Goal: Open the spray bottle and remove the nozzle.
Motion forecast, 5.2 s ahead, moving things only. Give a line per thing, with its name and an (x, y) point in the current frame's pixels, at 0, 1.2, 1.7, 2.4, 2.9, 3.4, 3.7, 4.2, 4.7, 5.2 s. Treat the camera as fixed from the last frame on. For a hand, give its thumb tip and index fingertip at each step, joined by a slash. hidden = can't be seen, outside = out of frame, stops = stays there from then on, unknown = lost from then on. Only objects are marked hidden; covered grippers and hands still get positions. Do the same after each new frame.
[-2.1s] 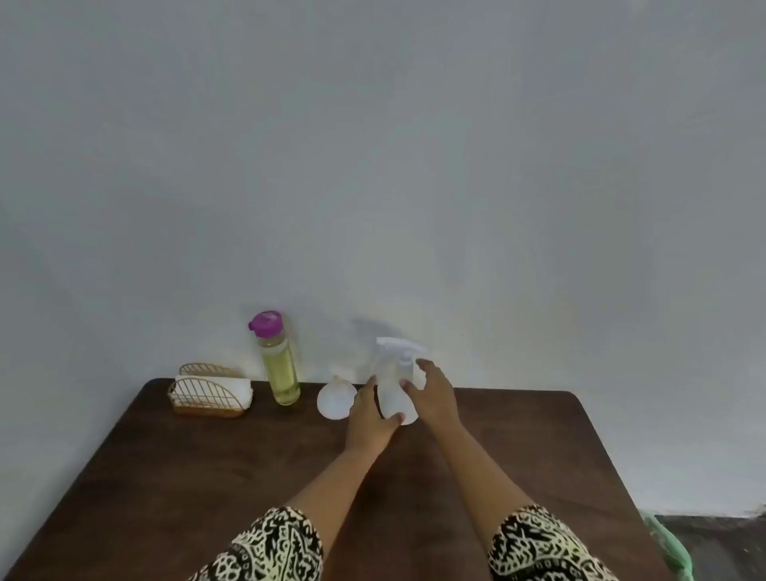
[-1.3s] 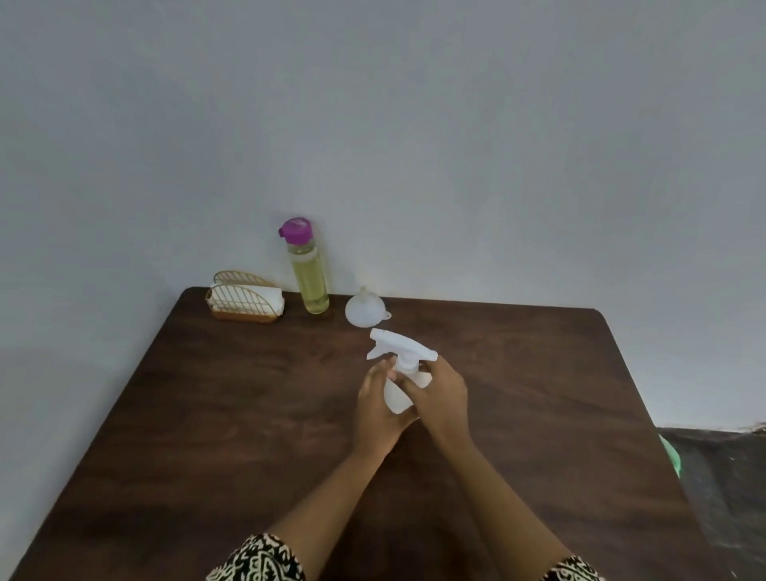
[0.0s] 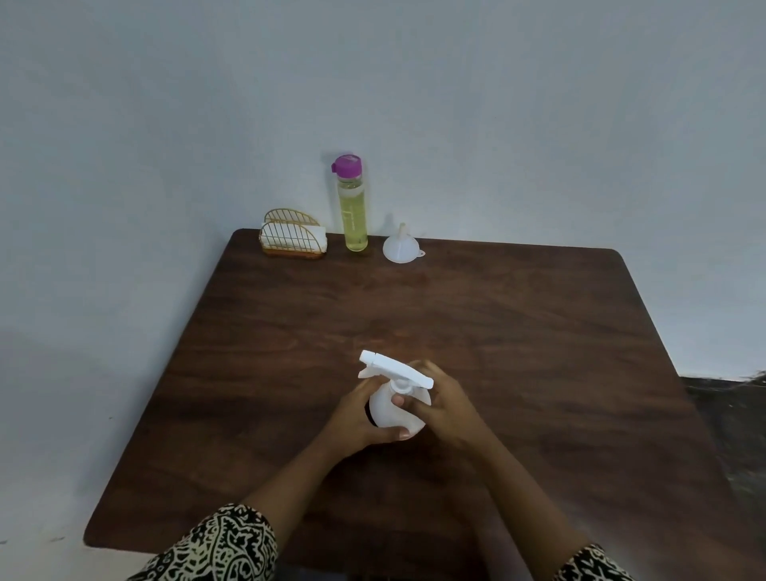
white spray bottle body: (393, 412) (394, 411) (393, 411) (393, 409) (393, 408) (395, 410) (400, 409) (400, 409) (402, 407) (407, 401)
white spray nozzle with tube: (399, 373) (399, 369) (399, 369) (400, 368) (399, 367) (400, 368) (410, 336) (427, 272) (440, 228) (485, 197)
right hand: (391, 394)/(393, 379) (396, 395)/(401, 373) (391, 394)/(407, 376) (395, 403)/(398, 364) (396, 404)/(401, 363) (398, 392)/(404, 368) (404, 368)/(414, 346) (417, 313)/(437, 301) (425, 258)/(445, 255) (473, 213)/(469, 219)

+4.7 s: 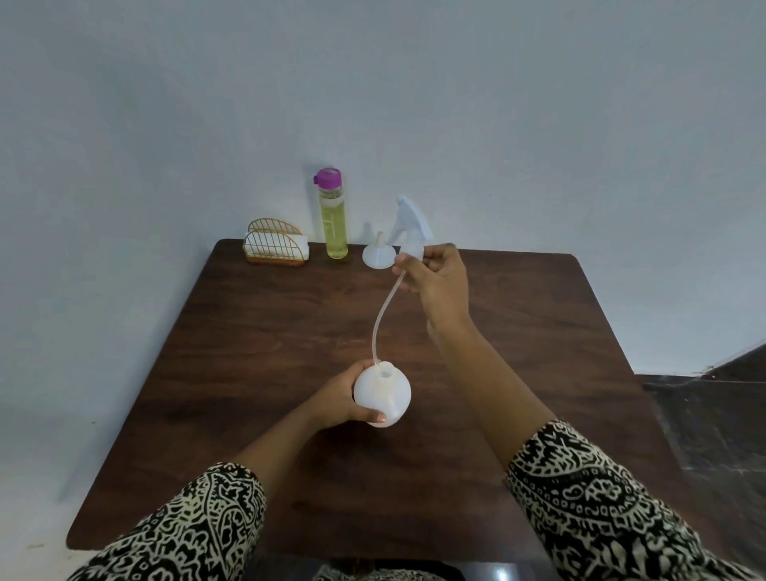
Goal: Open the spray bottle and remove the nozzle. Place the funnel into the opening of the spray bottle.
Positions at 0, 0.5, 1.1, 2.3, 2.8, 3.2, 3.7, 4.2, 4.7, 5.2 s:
white spray bottle body: (383, 394) (387, 389) (391, 384) (396, 380) (389, 362) stops
white spray nozzle with tube: (412, 228) (449, 202) (476, 325) (463, 351) stops
white plastic funnel: (378, 254) (378, 254) (378, 254) (378, 254) (378, 254) (377, 254) (378, 277) (376, 296) (397, 307) (417, 304)
left hand: (386, 421)/(382, 367) (389, 415)/(387, 362) (391, 409)/(388, 357) (402, 407)/(391, 354) (398, 386)/(377, 338) (398, 394)/(379, 341) (354, 276)/(350, 262) (354, 283)/(362, 273) (395, 283)/(404, 284) (390, 392)/(380, 337)
right hand: (400, 254)/(417, 252) (440, 216)/(437, 221) (472, 342)/(476, 345) (451, 355)/(479, 342) (395, 251)/(400, 241) (381, 235)/(380, 232) (411, 275)/(406, 277) (426, 266)/(420, 267) (406, 334)/(396, 272) (406, 327)/(428, 283)

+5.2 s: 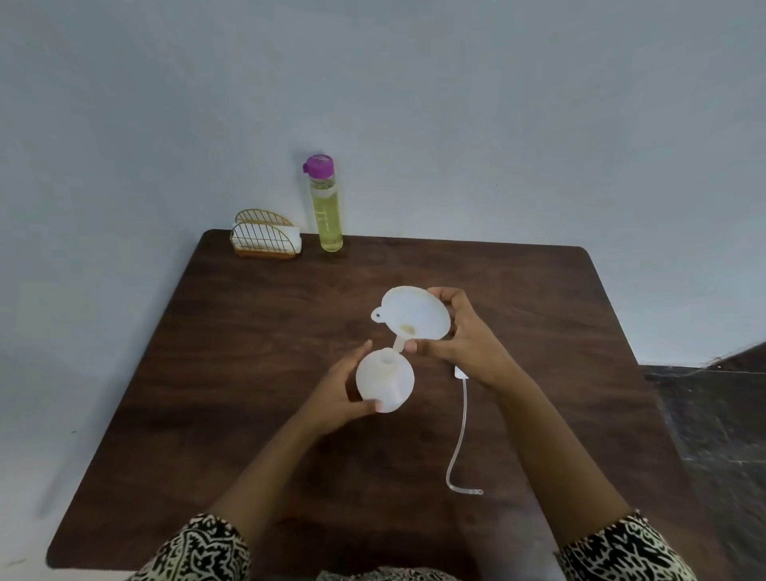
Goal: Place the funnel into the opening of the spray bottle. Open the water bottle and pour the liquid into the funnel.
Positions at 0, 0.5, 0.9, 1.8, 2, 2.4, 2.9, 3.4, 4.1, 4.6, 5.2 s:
white plastic funnel: (414, 316) (390, 346) stops
clear bottle of yellow liquid: (327, 214) (327, 214) (327, 214) (327, 214) (328, 212) (326, 201) (278, 243) (256, 337) (260, 352) (256, 346) (268, 343)
purple bottle cap: (318, 167) (318, 167) (318, 167) (318, 167) (319, 168) (316, 150) (247, 125) (214, 240) (225, 260) (225, 254) (238, 249)
left hand: (385, 406)/(375, 346) (398, 403)/(379, 356) (400, 405)/(379, 359) (332, 177)/(302, 140) (330, 188)/(309, 158) (332, 166)/(308, 140) (297, 207)/(276, 162) (280, 306)/(251, 257) (286, 323)/(261, 283) (285, 319)/(257, 276) (295, 317)/(273, 271)
right hand: (402, 344)/(427, 292) (375, 379)/(407, 319) (365, 383)/(407, 309) (330, 205)/(347, 179) (320, 210)/(332, 185) (317, 197)/(330, 171) (256, 236)/(278, 170) (166, 257)/(214, 197) (238, 322)/(183, 243) (227, 330)/(162, 205) (248, 297)/(187, 240)

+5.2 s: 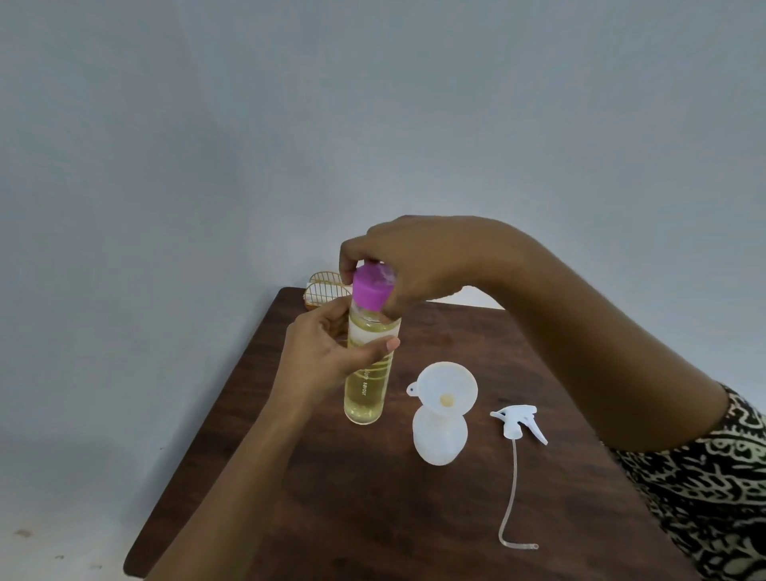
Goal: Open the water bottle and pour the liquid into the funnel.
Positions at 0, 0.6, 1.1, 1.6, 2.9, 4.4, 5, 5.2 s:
clear bottle of yellow liquid: (367, 364) (370, 364) (375, 373) (435, 440) (551, 484) (530, 424) (526, 431) (529, 432)
purple bottle cap: (373, 286) (373, 287) (441, 271) (583, 431) hidden (552, 475) stops
left hand: (394, 342)/(378, 309) (396, 341)/(381, 308) (402, 362)/(389, 320) (472, 436)/(458, 384) (599, 502)/(556, 432) (458, 424)/(447, 362) stops
right hand: (376, 319)/(338, 280) (352, 324)/(352, 259) (430, 316)/(415, 254) (561, 446)/(570, 405) (529, 513)/(539, 421) (509, 436)/(513, 374) (503, 441)/(498, 377) (505, 440)/(499, 378)

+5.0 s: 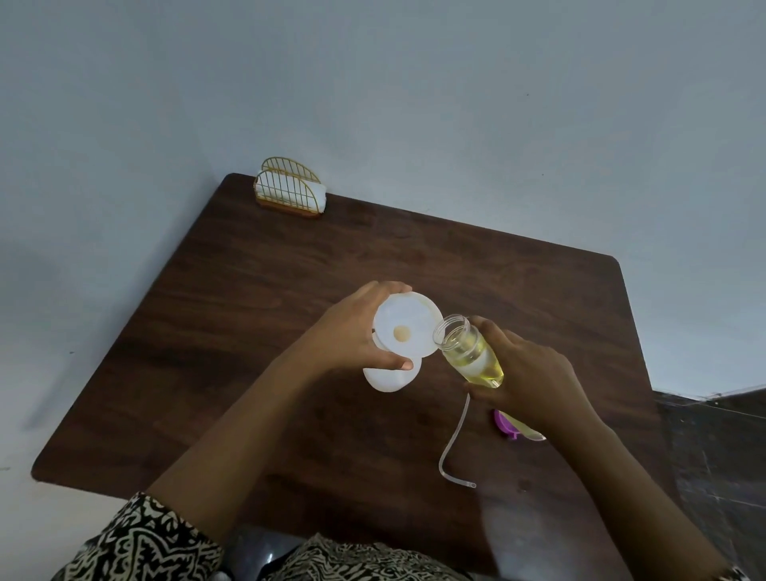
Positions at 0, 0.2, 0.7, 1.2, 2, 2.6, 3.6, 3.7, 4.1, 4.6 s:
clear bottle of yellow liquid: (488, 374) (492, 375) (498, 377) (504, 377) (509, 376) stops
right hand: (460, 382)/(468, 311) (463, 382)/(469, 313) (467, 383)/(468, 311) (472, 383)/(467, 309) (483, 379)/(467, 306) (484, 375)/(466, 305) (481, 376)/(462, 304) stops

